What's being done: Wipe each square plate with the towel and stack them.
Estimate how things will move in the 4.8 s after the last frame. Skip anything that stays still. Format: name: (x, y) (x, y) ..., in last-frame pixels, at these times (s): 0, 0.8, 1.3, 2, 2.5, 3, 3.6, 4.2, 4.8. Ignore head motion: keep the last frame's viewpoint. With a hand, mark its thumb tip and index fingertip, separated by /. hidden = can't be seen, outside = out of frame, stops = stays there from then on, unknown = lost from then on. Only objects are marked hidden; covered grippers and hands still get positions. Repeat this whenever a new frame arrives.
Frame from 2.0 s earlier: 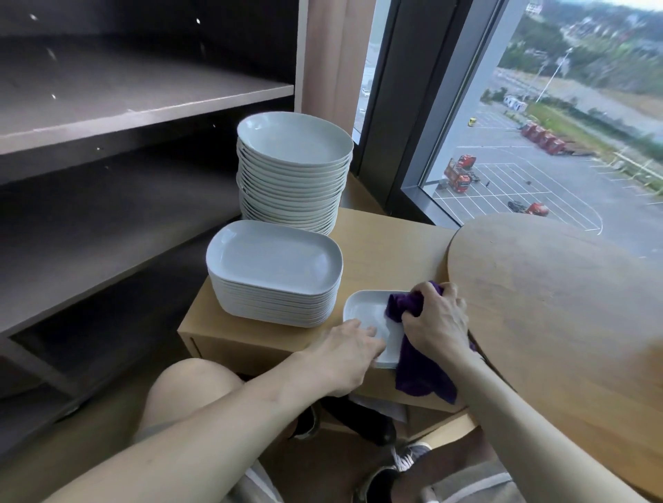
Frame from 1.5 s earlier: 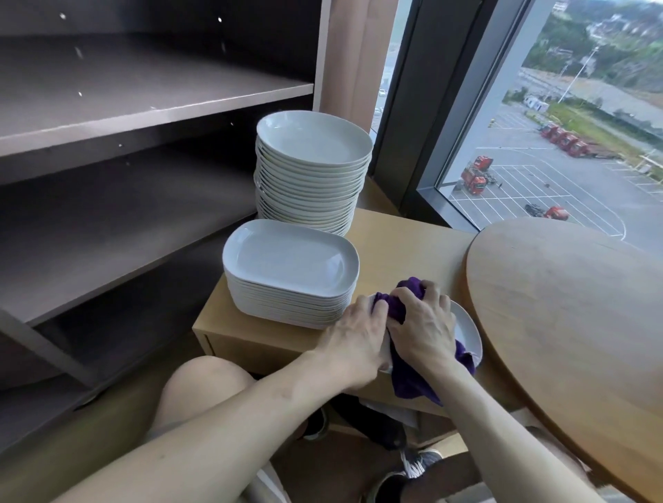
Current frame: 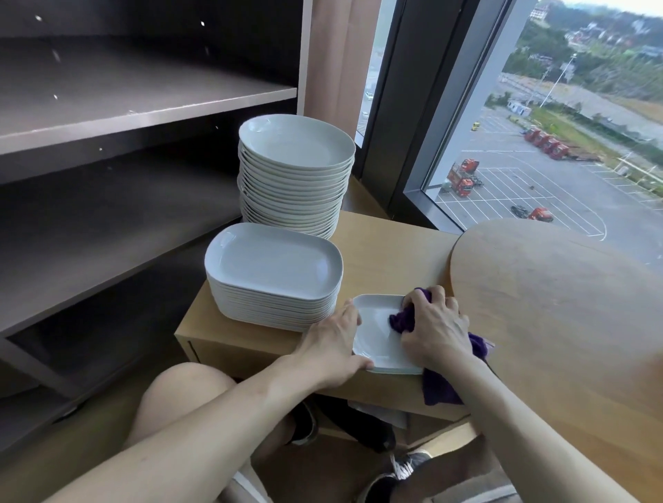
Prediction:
purple towel: (433, 344) (411, 359) (455, 362) (403, 368) (431, 365) (445, 365) (412, 365) (455, 358) (445, 354)
left hand: (374, 362)/(358, 324) (374, 364)/(368, 298) (374, 365)/(361, 316) (379, 368)/(364, 300) (374, 363)/(358, 308) (373, 365)/(362, 298) (359, 354)/(356, 287) (370, 364)/(360, 304) (376, 371)/(360, 302)
right hand: (406, 327)/(407, 306) (368, 346)/(353, 324) (426, 331)/(420, 324) (364, 336)/(349, 321) (405, 352)/(396, 321) (418, 320)/(423, 309) (363, 343)/(344, 316) (432, 322)/(426, 312) (407, 326)/(413, 305)

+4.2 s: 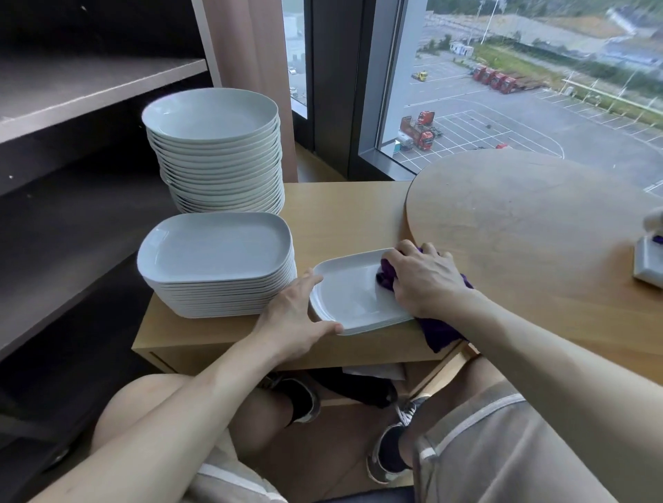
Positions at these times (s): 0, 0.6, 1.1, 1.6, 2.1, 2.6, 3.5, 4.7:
purple towel: (425, 299) (414, 298) (419, 309) (411, 307) (397, 290) (400, 287) (410, 296) (407, 302)
white rectangular plate: (371, 288) (370, 290) (370, 288) (362, 272) (342, 234) (246, 212) (230, 238) (230, 238)
left hand: (342, 326)/(321, 270) (348, 331)/(320, 269) (345, 322)/(319, 267) (331, 303)/(312, 267) (320, 271)/(305, 251) (224, 233)/(193, 222) (355, 328)/(322, 260) (340, 326)/(327, 269)
right hand: (396, 270)/(389, 262) (372, 280)/(374, 258) (380, 290)/(374, 265) (374, 282)/(369, 259) (369, 267)/(364, 236) (378, 258)/(375, 228) (375, 286)/(379, 249) (375, 293)/(365, 264)

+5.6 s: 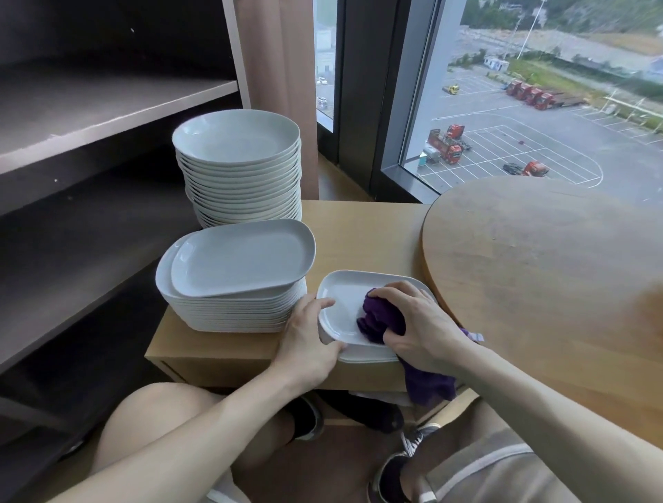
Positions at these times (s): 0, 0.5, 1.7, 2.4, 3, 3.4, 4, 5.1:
purple towel: (409, 347) (403, 316) (411, 331) (409, 336) (380, 379) (434, 328) (400, 367) (414, 317)
white rectangular plate: (375, 308) (359, 262) (236, 257) (214, 262) stops
white rectangular plate: (369, 353) (369, 353) (369, 353) (372, 325) (370, 317) (365, 319) (369, 319) (322, 258)
left hand: (343, 341)/(331, 297) (343, 312)/(329, 292) (236, 259)/(218, 260) (350, 359)/(337, 289) (338, 355)/(338, 285) (349, 359)/(329, 336) (348, 362)/(329, 342) (298, 287)/(291, 281)
right hand: (388, 331)/(370, 294) (398, 304)/(388, 256) (400, 312)/(390, 276) (379, 320)/(375, 285) (343, 352)/(329, 327) (402, 307)/(399, 292) (376, 348)/(370, 317) (409, 304)/(405, 261)

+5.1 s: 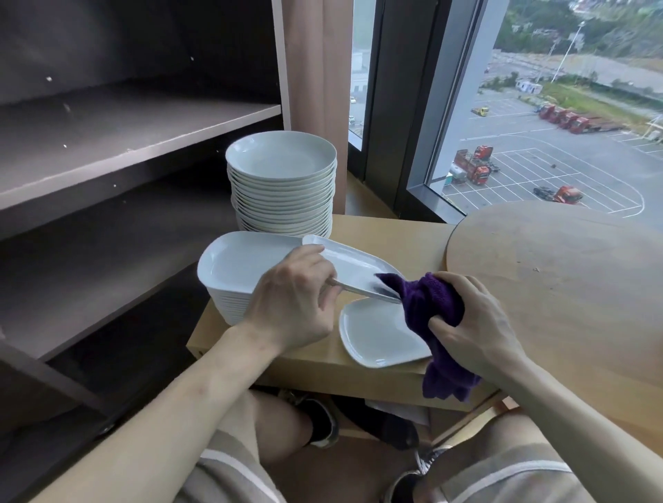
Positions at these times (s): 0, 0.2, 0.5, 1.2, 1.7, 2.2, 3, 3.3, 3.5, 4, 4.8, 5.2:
purple towel: (437, 330) (434, 325) (438, 338) (440, 344) (433, 358) (421, 367) (441, 357) (420, 379) (398, 377) (424, 354) (435, 353) (434, 329)
white rectangular plate: (354, 268) (327, 255) (286, 244) (275, 262) (264, 262) stops
white rectangular plate: (392, 331) (392, 331) (392, 331) (392, 331) (395, 331) (401, 336) (401, 330) (405, 336) (407, 338) (401, 331) (402, 306) (370, 270)
left hand: (331, 292)/(326, 286) (287, 272)/(285, 271) (241, 254)/(241, 267) (217, 279)/(243, 258) (362, 368)/(356, 344) (363, 372)/(351, 326) (363, 358)/(353, 337) (364, 363)/(353, 307) (354, 362)/(352, 317) (362, 361)/(354, 313) (363, 329)/(377, 310) (347, 298)/(330, 281)
right hand: (433, 317)/(430, 276) (438, 319)/(432, 276) (434, 325)/(427, 283) (432, 329)/(426, 289) (416, 355)/(411, 308) (392, 370)/(370, 342) (415, 343)/(417, 313) (389, 369)/(376, 343) (364, 359)/(347, 327) (404, 331)/(410, 304) (437, 338)/(407, 306) (440, 318)/(422, 279)

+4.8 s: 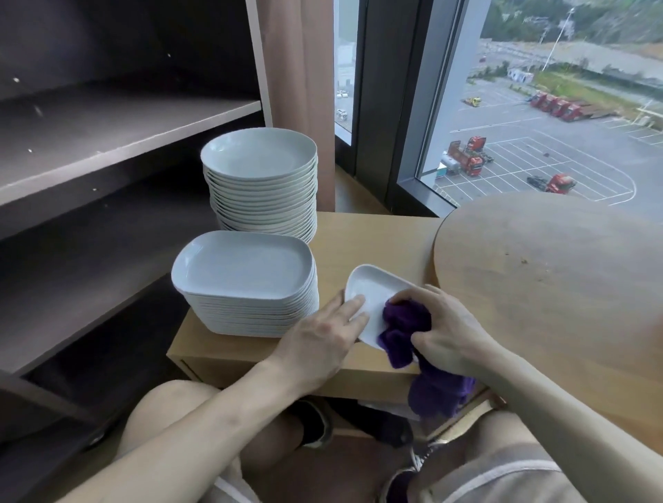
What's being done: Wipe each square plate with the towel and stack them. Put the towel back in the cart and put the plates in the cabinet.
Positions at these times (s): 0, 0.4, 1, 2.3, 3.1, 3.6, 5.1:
purple towel: (420, 353) (419, 326) (411, 350) (350, 328) (336, 334) (323, 360) (350, 360)
white rectangular plate: (385, 305) (351, 269) (238, 259) (243, 261) stops
left hand: (346, 331)/(360, 310) (325, 301)/(308, 284) (200, 296)/(194, 277) (312, 299)/(329, 296) (303, 332)/(312, 291) (278, 308)/(276, 302) (316, 329)/(349, 306)
right hand: (421, 338)/(390, 306) (425, 316)/(405, 277) (419, 341)/(391, 302) (397, 313)/(373, 297) (385, 327)/(398, 325) (399, 383)/(403, 377) (380, 347)/(379, 311)

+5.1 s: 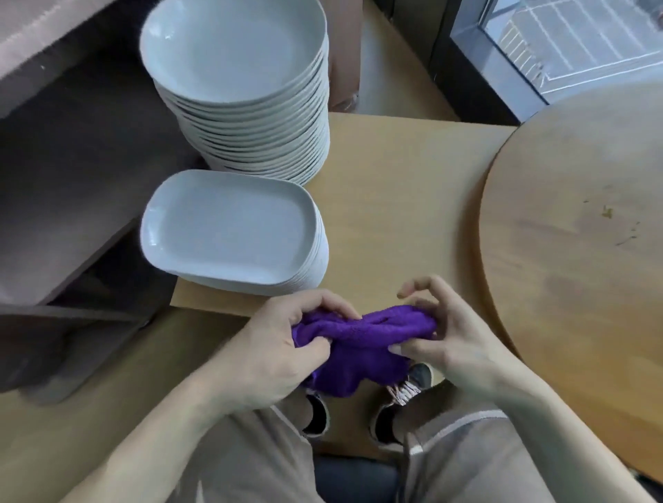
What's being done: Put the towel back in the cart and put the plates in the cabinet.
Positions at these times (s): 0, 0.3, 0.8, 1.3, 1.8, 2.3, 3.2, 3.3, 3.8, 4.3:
purple towel: (357, 345) (386, 243) hidden hidden outside outside hidden hidden hidden hidden
white rectangular plate: (229, 226) (229, 226) (229, 226) (229, 226) (229, 226) (229, 226) (243, 230) (248, 233) (245, 230) (180, 242)
stack of white rectangular plates: (236, 236) (236, 236) (236, 236) (236, 236) (236, 236) (236, 236) (252, 245) (256, 248) (257, 244) (198, 259)
left hand: (318, 335)/(357, 323) (290, 204)/(339, 181) unknown
right hand: (391, 349)/(397, 308) (482, 244)/(482, 206) unknown

